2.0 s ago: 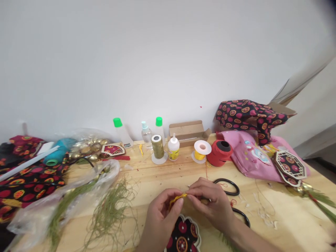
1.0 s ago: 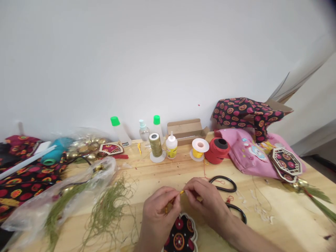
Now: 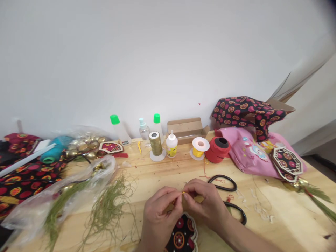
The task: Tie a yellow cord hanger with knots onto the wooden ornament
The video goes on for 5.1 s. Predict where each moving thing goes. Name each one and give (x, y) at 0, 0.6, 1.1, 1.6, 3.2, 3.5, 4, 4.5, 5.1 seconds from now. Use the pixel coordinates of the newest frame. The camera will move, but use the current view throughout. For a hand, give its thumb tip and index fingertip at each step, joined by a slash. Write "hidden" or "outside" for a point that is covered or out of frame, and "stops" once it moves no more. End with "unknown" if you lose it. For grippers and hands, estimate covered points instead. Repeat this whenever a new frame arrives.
flower-shaped wooden ornament with patterned fabric: (180, 235) (179, 235) (180, 235) (180, 240) hidden hidden hidden outside outside
knotted yellow cord: (183, 193) (178, 193) (176, 196) (182, 192) outside (185, 245) (151, 220) (142, 200) (156, 240)
left hand: (180, 199)/(185, 202) (179, 197)/(184, 192) (180, 196)/(185, 196) (183, 197)/(184, 189) outside outside/(177, 232) unknown
right hand: (186, 195)/(184, 199) (187, 193)/(182, 194) (187, 194)/(184, 198) (188, 186)/(188, 187) outside unknown

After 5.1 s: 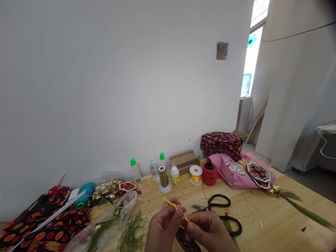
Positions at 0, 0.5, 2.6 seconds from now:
flower-shaped wooden ornament with patterned fabric: (188, 243) outside (177, 242)
knotted yellow cord: (176, 208) (189, 210) (166, 202)
left hand: (184, 208)/(185, 214) (189, 207)/(197, 207) (174, 206)/(179, 206)
right hand: (188, 225)/(184, 241) (203, 232)/(197, 248) unknown

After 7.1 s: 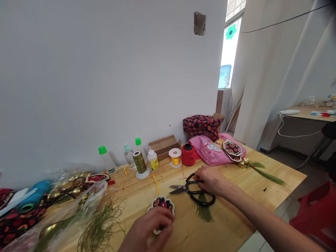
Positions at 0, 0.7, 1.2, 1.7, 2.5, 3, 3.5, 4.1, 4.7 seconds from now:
black-handled scissors: (190, 190) (226, 181) (237, 183) stops
needle with red thread: (183, 172) (183, 172) (183, 172) (185, 129) (188, 40) (218, 29) (261, 13) (159, 111) (173, 151)
right hand: (203, 181)/(197, 182) (231, 179)/(239, 183) (200, 181)/(197, 183) unknown

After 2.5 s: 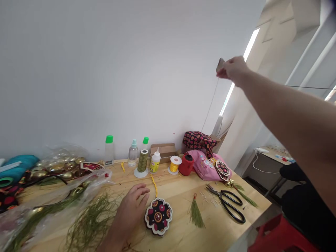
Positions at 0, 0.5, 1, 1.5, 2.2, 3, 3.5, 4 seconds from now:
needle with red thread: (217, 78) (240, 81) (269, 85) (214, 126) (197, 157) (197, 160) (187, 171) (180, 176)
left hand: (147, 193)/(150, 193) (146, 193)/(148, 193) (159, 206)/(166, 195) (238, 132)/(227, 110) (201, 159)/(201, 162) (165, 190)/(161, 181) (152, 186)/(148, 189) (145, 183)/(140, 177)

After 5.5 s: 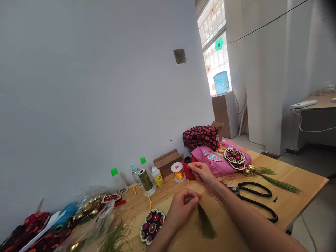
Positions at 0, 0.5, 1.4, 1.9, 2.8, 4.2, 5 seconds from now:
flower-shaped wooden ornament with patterned fabric: (152, 226) (152, 226) (152, 226) (152, 226) (152, 226) (131, 217) (151, 221)
green tassel: (205, 221) (155, 235) (155, 246) (150, 249) hidden (149, 202) (149, 202)
needle with red thread: (189, 166) (156, 194) (161, 201) (159, 208) (141, 222) (158, 187) (154, 201)
left hand: (198, 199)/(197, 202) (154, 204)/(156, 203) (158, 209)/(161, 207) (158, 208)/(163, 215) (181, 234)/(187, 217) (128, 231)/(135, 201) (143, 212)/(159, 209)
right hand: (190, 164)/(188, 169) (159, 192)/(160, 196) (164, 202)/(162, 203) (163, 208)/(160, 208) (143, 216)/(148, 220) (160, 186)/(160, 190) (159, 203)/(154, 201)

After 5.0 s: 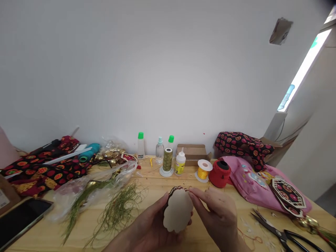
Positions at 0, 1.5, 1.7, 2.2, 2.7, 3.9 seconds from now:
needle with red thread: (188, 190) (183, 201) (183, 201) (183, 200) (183, 200) (181, 207)
left hand: (167, 192)/(186, 200) (171, 197)/(184, 198) (172, 198)/(185, 197) (173, 199)/(186, 196) (174, 200)/(186, 194) (174, 202)/(184, 192)
right hand: (194, 197)/(189, 192) (189, 206)/(184, 205) (188, 207)/(183, 204) (188, 205)/(182, 200) (189, 205)/(182, 201) (187, 209)/(182, 212)

